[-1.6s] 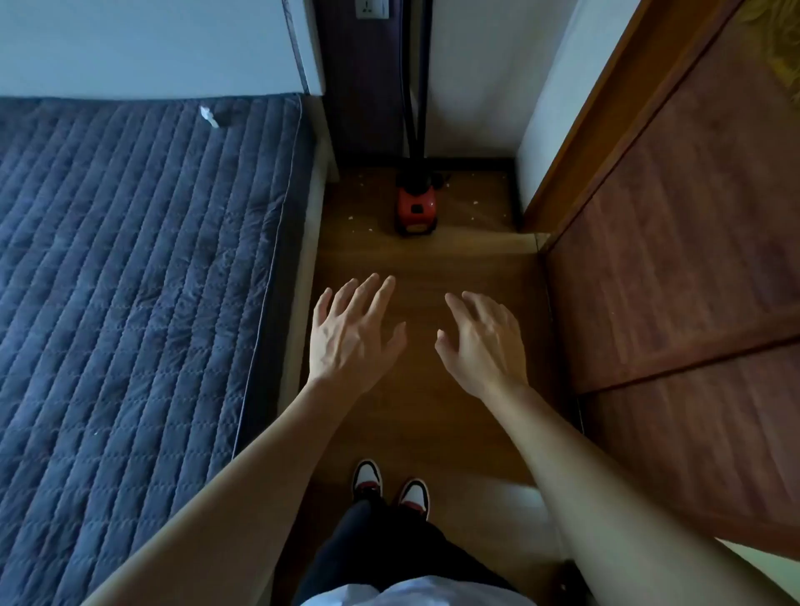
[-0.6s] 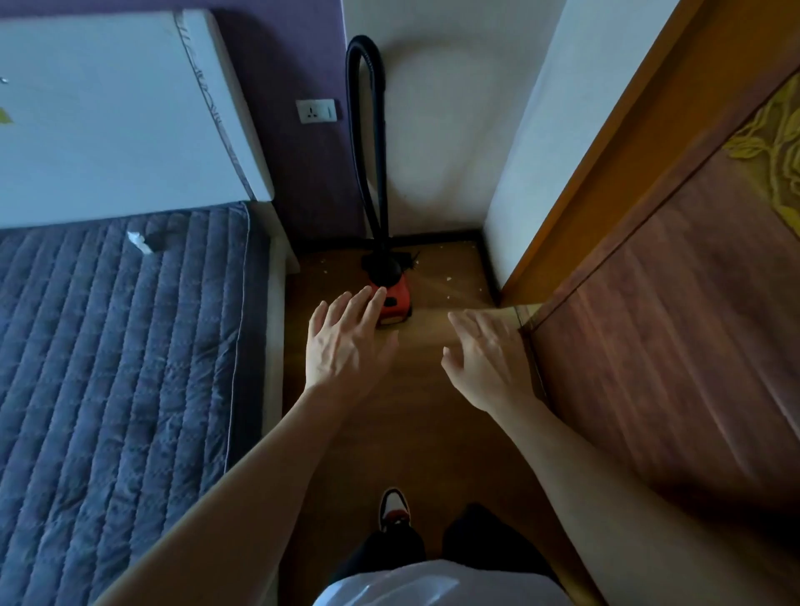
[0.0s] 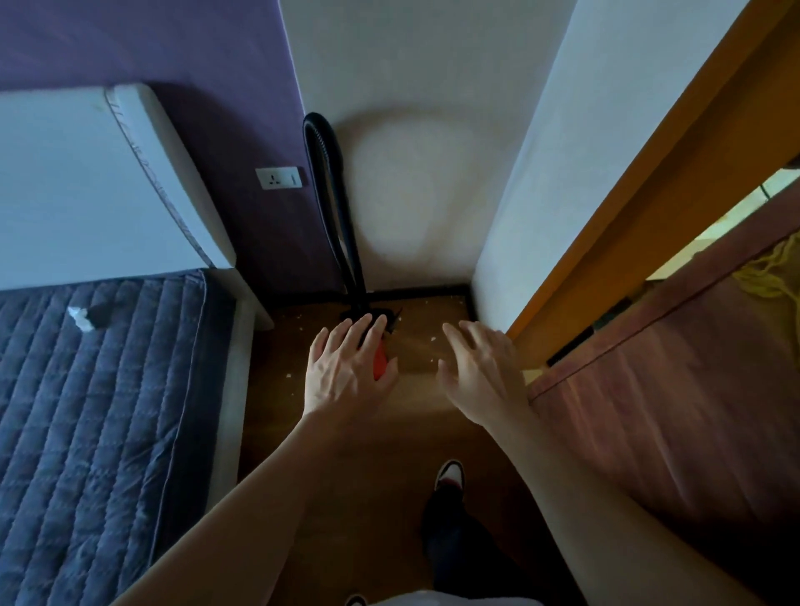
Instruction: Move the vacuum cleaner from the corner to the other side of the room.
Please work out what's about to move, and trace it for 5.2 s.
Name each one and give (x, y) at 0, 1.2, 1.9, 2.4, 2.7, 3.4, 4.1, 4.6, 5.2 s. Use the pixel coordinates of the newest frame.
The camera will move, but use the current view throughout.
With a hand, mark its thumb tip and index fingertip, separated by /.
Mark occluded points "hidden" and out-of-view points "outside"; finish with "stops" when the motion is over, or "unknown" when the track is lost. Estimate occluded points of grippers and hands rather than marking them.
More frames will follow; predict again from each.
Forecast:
red and black vacuum cleaner: (374, 354) (374, 354) (374, 354) (374, 354) (374, 354) (363, 357) (362, 356) (350, 351) (321, 326)
black power plug: hidden hidden (388, 328) (388, 328) (388, 328) (388, 328) (382, 331) (372, 328) (348, 286)
left hand: (392, 359)/(376, 321) (338, 234)/(309, 224) (358, 256)/(330, 252) (364, 306)/(344, 305) (363, 321)/(347, 319) (362, 319)/(352, 321) (360, 324)/(362, 329) (349, 318)/(348, 320) (313, 271)/(307, 279)
right hand: (441, 361)/(451, 327) (381, 210)/(374, 195) (394, 223)/(386, 211) (376, 266)/(371, 251) (366, 280)/(367, 263) (346, 273)/(349, 272) (350, 270)/(354, 269) (339, 266)/(346, 266) (292, 195)/(304, 194)

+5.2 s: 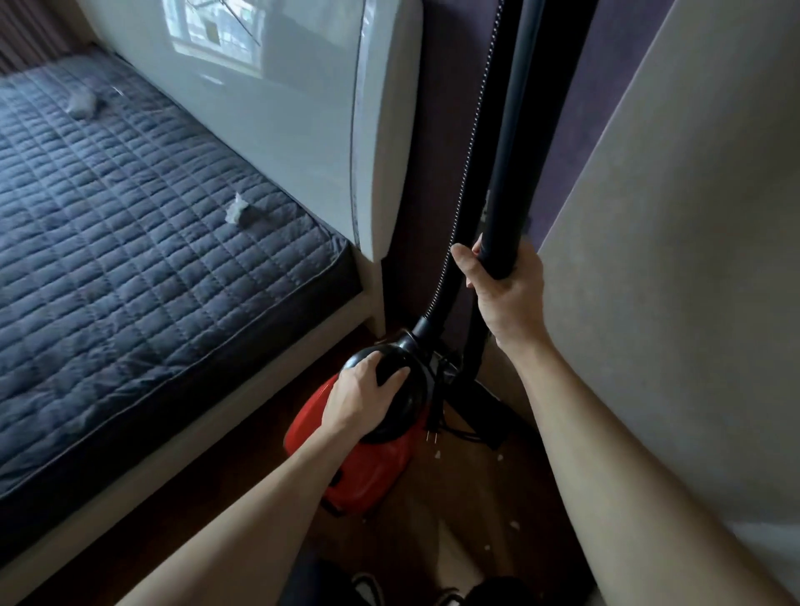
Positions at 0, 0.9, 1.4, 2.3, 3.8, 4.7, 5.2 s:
black power plug: (432, 425) (247, 393) (33, 356) outside hidden hidden hidden
left hand: (405, 365)/(392, 363) (80, 268)/(59, 302) outside unknown
right hand: (455, 248)/(474, 260) outside outside unknown

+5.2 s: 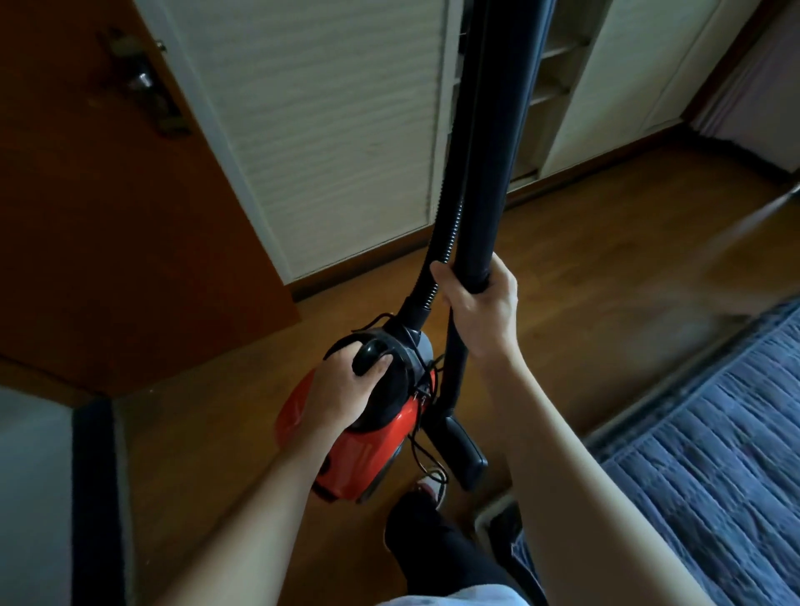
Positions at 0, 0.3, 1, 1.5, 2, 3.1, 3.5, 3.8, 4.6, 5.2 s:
red and black vacuum cleaner: (360, 412) (417, 287) (501, 152) (553, 98) (658, 89) (796, 29) outside outside outside outside
left hand: (388, 354)/(375, 373) (444, 257)/(424, 277) (533, 146)/(521, 154) (588, 94)/(572, 102) (689, 91)/(673, 100) outside outside outside outside outside
right hand: (437, 269)/(455, 279) (500, 176)/(514, 190) (597, 77)/(602, 88) (665, 25)/(664, 41) (772, 31)/(772, 39) outside outside outside outside outside

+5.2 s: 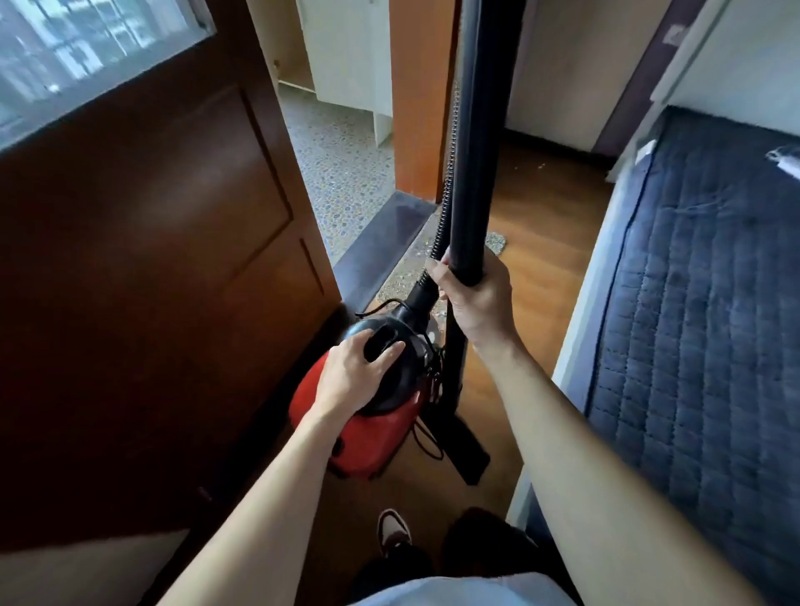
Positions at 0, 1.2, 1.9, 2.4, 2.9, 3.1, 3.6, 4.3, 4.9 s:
red and black vacuum cleaner: (362, 395) (565, 165) (587, 87) (601, 44) (636, 16) (645, 5) (637, 3) (606, 29) (574, 111)
left hand: (401, 342)/(382, 337) (587, 135)/(570, 147) (608, 71)/(596, 80) (619, 32)/(611, 40) (647, 6)/(638, 13) outside outside (619, 16)/(611, 23) (582, 102)/(576, 106)
right hand: (429, 263)/(448, 280) (659, 61)/(670, 68) (672, 4)/(683, 2) outside outside outside outside outside (615, 62)/(619, 62)

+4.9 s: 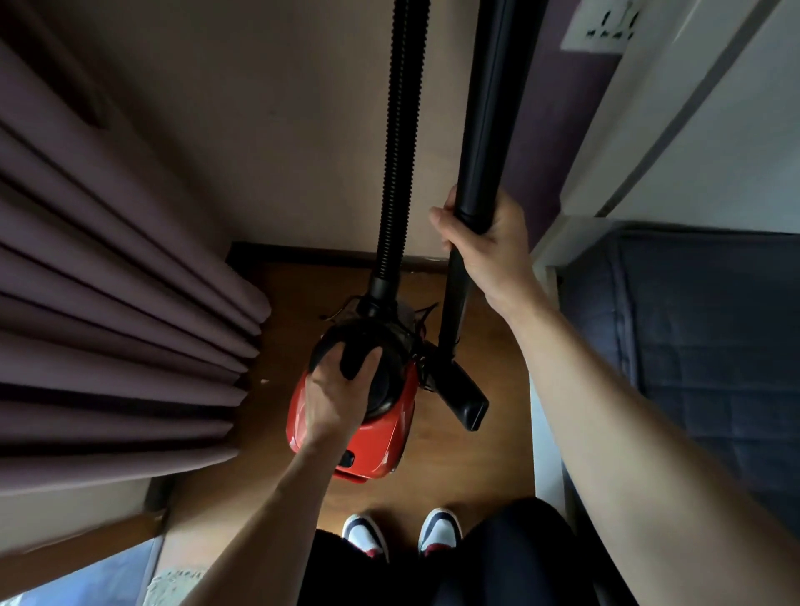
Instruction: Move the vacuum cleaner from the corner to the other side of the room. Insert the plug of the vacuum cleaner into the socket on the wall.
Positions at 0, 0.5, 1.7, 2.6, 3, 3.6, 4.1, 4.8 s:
red and black vacuum cleaner: (356, 400) (374, 388) (370, 374) (362, 363) stops
left hand: (373, 350)/(360, 344) (385, 349)/(377, 345) (377, 335)/(369, 333) (373, 318)/(365, 316) (374, 320)/(358, 317) (364, 303)/(346, 286) (353, 297)/(354, 283) (354, 297)/(350, 297)
right hand: (432, 217)/(447, 215) (427, 257)/(433, 256) (398, 240)/(406, 240) (375, 224)/(382, 222) (373, 243)/(380, 230) (376, 258)/(390, 229) (394, 304)/(397, 282) (393, 302)/(393, 292)

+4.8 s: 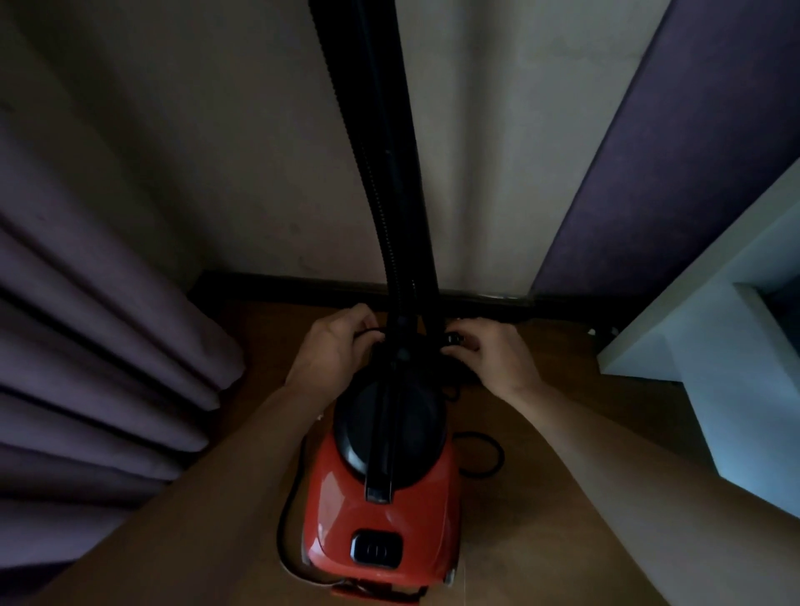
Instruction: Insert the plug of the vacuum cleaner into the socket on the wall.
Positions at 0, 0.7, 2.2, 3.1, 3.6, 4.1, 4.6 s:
black power plug: (455, 339) (537, 320) (687, 328) outside outside outside outside
left hand: (375, 335)/(368, 334) (383, 354)/(385, 352) (474, 428)/(464, 408) (754, 208)/(729, 171) outside outside outside
right hand: (443, 349)/(443, 333) (528, 327)/(534, 311) (624, 315)/(624, 300) outside outside outside outside

